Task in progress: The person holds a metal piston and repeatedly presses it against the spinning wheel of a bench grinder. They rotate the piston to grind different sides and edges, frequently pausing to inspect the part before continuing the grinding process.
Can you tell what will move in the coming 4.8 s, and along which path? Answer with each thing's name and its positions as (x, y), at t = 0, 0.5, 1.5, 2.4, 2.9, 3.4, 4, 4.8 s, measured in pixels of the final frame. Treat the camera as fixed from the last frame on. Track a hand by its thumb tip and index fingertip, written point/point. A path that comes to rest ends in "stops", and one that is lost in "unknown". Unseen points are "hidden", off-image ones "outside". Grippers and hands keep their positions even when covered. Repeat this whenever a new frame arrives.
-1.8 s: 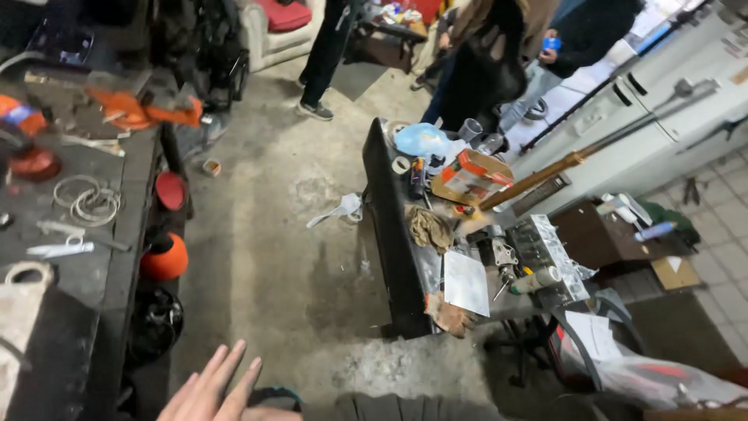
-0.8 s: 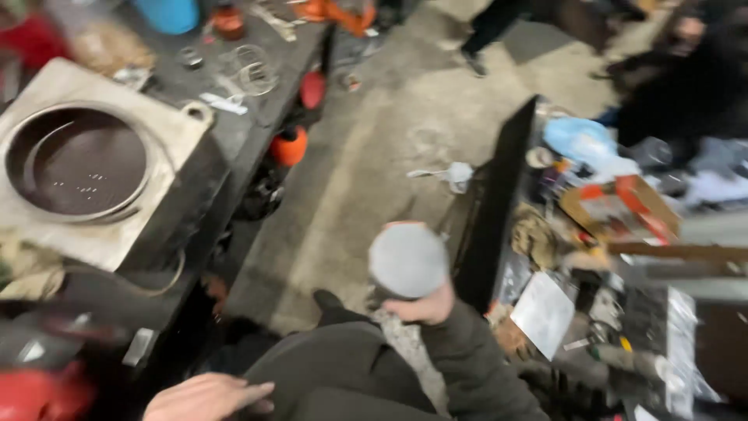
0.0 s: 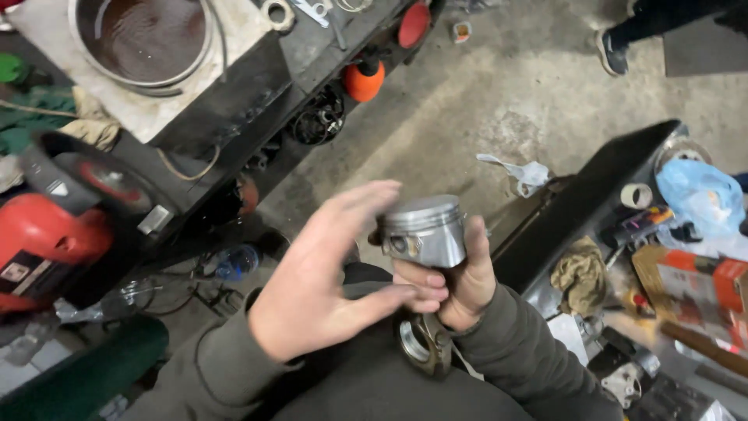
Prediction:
metal piston with connecting rod: (423, 233) (411, 232) (270, 276) (160, 233) (140, 227) (131, 222) (108, 217) (98, 229)
left hand: (401, 290)/(391, 202) (397, 281)/(379, 201) (248, 333)/(198, 238) (152, 275)/(108, 217) (156, 271)/(107, 222) (132, 258)/(80, 212) (79, 247)/(96, 218) (68, 239)/(98, 231)
right hand: (483, 221)/(388, 242) (444, 244)/(388, 234) (319, 281)/(285, 254) (201, 235)/(158, 195) (165, 211)/(123, 184) (167, 232)/(127, 190) (139, 240)/(140, 207) (102, 229)/(128, 212)

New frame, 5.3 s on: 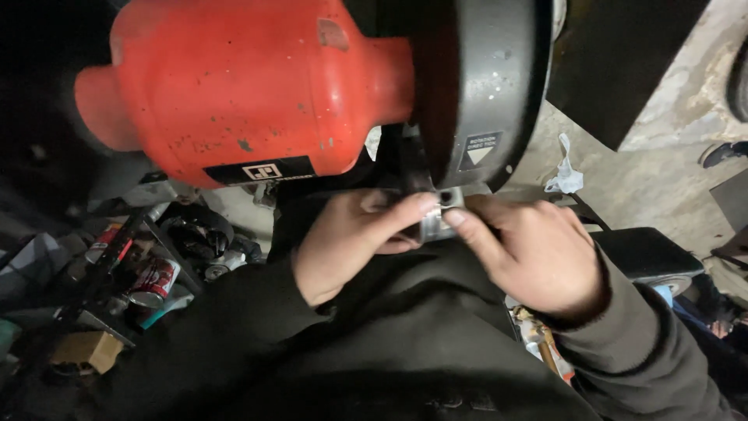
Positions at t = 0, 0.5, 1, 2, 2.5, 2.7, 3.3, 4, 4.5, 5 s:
metal piston with connecting rod: (435, 210) (422, 208) (429, 209) (440, 223) (440, 229) (433, 231) (433, 225) (430, 226) (430, 222) (430, 218)
left hand: (421, 202)/(429, 207) (410, 215)/(414, 207) (415, 237)/(415, 193) (423, 222)/(424, 213) (417, 203)/(423, 219) (411, 194)/(429, 215) (416, 235)/(417, 214) (410, 208)/(422, 230) (408, 201)/(423, 220) (407, 198)/(424, 219)
right hand: (458, 215)/(466, 212) (437, 232)/(456, 212) (441, 251)/(461, 207) (452, 239)/(476, 234) (464, 267)/(468, 225) (462, 273)/(480, 213) (456, 252)/(484, 237) (448, 244)/(471, 222) (450, 235)/(478, 226) (448, 231)/(475, 223)

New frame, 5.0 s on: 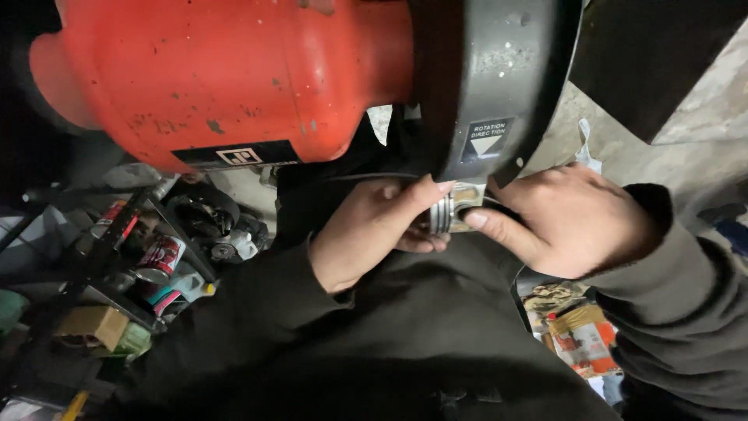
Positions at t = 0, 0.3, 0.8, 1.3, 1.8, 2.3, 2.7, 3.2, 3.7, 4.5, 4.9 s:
metal piston with connecting rod: (456, 207) (453, 205) (466, 201) (472, 206) (463, 169) (461, 185) (463, 188) (460, 191) (450, 186) (460, 174) (471, 176)
left hand: (433, 185)/(449, 208) (432, 176)/(449, 209) (446, 242)/(442, 178) (451, 260)/(451, 162) (443, 194)/(448, 168) (443, 177)/(450, 181) (443, 168)/(450, 187) (439, 158)/(450, 192) (433, 168)/(440, 182) (441, 178)/(443, 165) (444, 185)/(447, 153)
right hand: (475, 222)/(505, 215) (469, 219)/(489, 194) (477, 244)/(508, 196) (493, 242)/(505, 182) (472, 216)/(496, 173) (469, 212)/(504, 202) (472, 200)/(500, 195) (476, 191)/(503, 199) (463, 204)/(498, 201) (466, 208)/(504, 182) (464, 212)/(496, 162)

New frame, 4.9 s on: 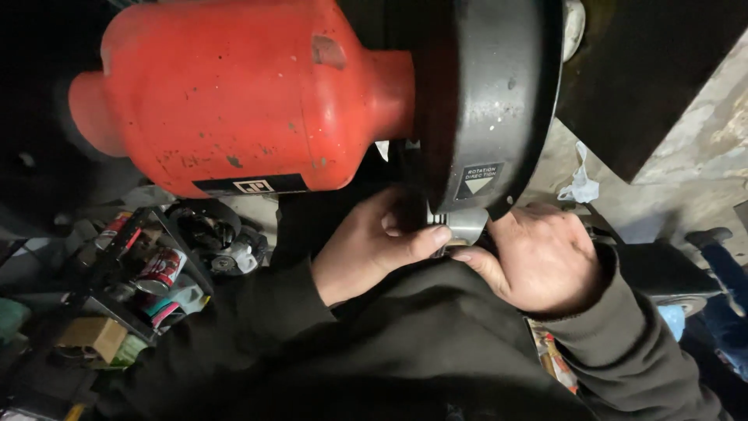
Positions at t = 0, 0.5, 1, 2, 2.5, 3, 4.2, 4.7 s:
metal piston with connecting rod: (459, 223) (451, 221) (456, 202) (458, 211) (456, 212) (462, 216) (458, 232) (453, 251)
left hand: (436, 235)/(437, 201) (432, 236)/(432, 205) (438, 233)/(436, 197) (436, 246)/(435, 195) (437, 238)/(437, 193) (439, 240)/(440, 210) (435, 280)/(437, 194) (425, 289)/(441, 221)
right hand: (454, 256)/(481, 210) (451, 253)/(480, 214) (461, 243)/(503, 211) (462, 253)/(495, 209) (461, 248)/(490, 211) (463, 253)/(489, 212) (471, 264)/(497, 219) (484, 282)/(500, 228)

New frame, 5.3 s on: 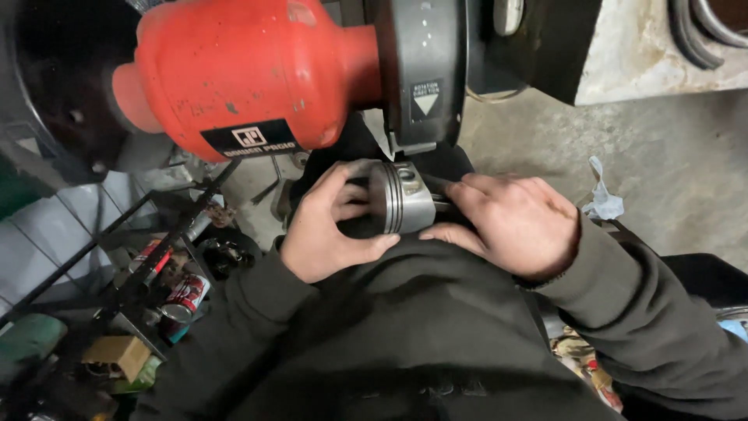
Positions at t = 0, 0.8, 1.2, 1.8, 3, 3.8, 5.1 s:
metal piston with connecting rod: (402, 198) (386, 198) (384, 200) (383, 207) (364, 196) (372, 197) (370, 185)
left hand: (390, 242)/(375, 165) (395, 238)/(351, 162) (406, 230)/(348, 169) (407, 230)/(351, 177) (377, 207)/(330, 173) (386, 208)/(340, 177) (377, 193)/(339, 167)
right hand: (430, 240)/(451, 188) (429, 226)/(471, 207) (435, 215)/(461, 204) (434, 215)/(431, 192) (408, 210)/(446, 187) (413, 224)/(438, 189) (409, 215)/(442, 182)

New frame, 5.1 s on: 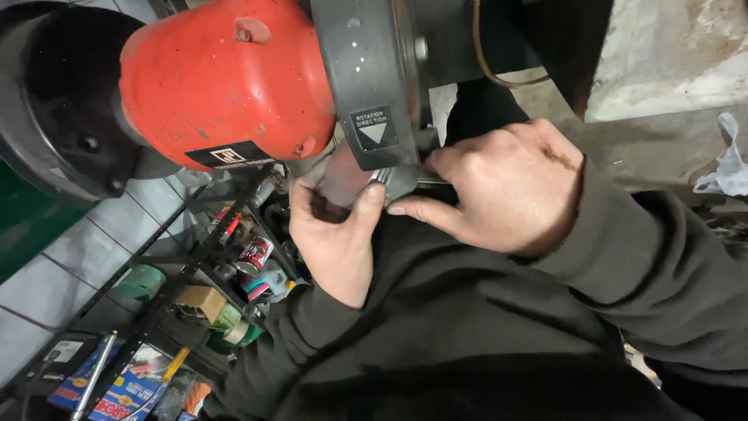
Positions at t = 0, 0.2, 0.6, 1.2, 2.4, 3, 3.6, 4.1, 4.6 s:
metal piston with connecting rod: (367, 180) (385, 183) (390, 221) (403, 217) (425, 185) (427, 196) (429, 196) (422, 196) (406, 194)
left hand: (375, 189)/(339, 161) (392, 204)/(355, 164) (382, 271)/(352, 179) (378, 272)/(374, 163) (401, 234)/(403, 140) (398, 234)/(394, 142) (402, 214)/(396, 155) (396, 206)/(392, 158) (381, 191)/(390, 162)
right hand: (405, 214)/(447, 178) (413, 226)/(461, 194) (459, 259)/(468, 221) (443, 271)/(471, 208) (430, 237)/(479, 191) (435, 239)/(481, 186) (442, 231)/(486, 203) (436, 225)/(484, 202) (431, 215)/(455, 190)

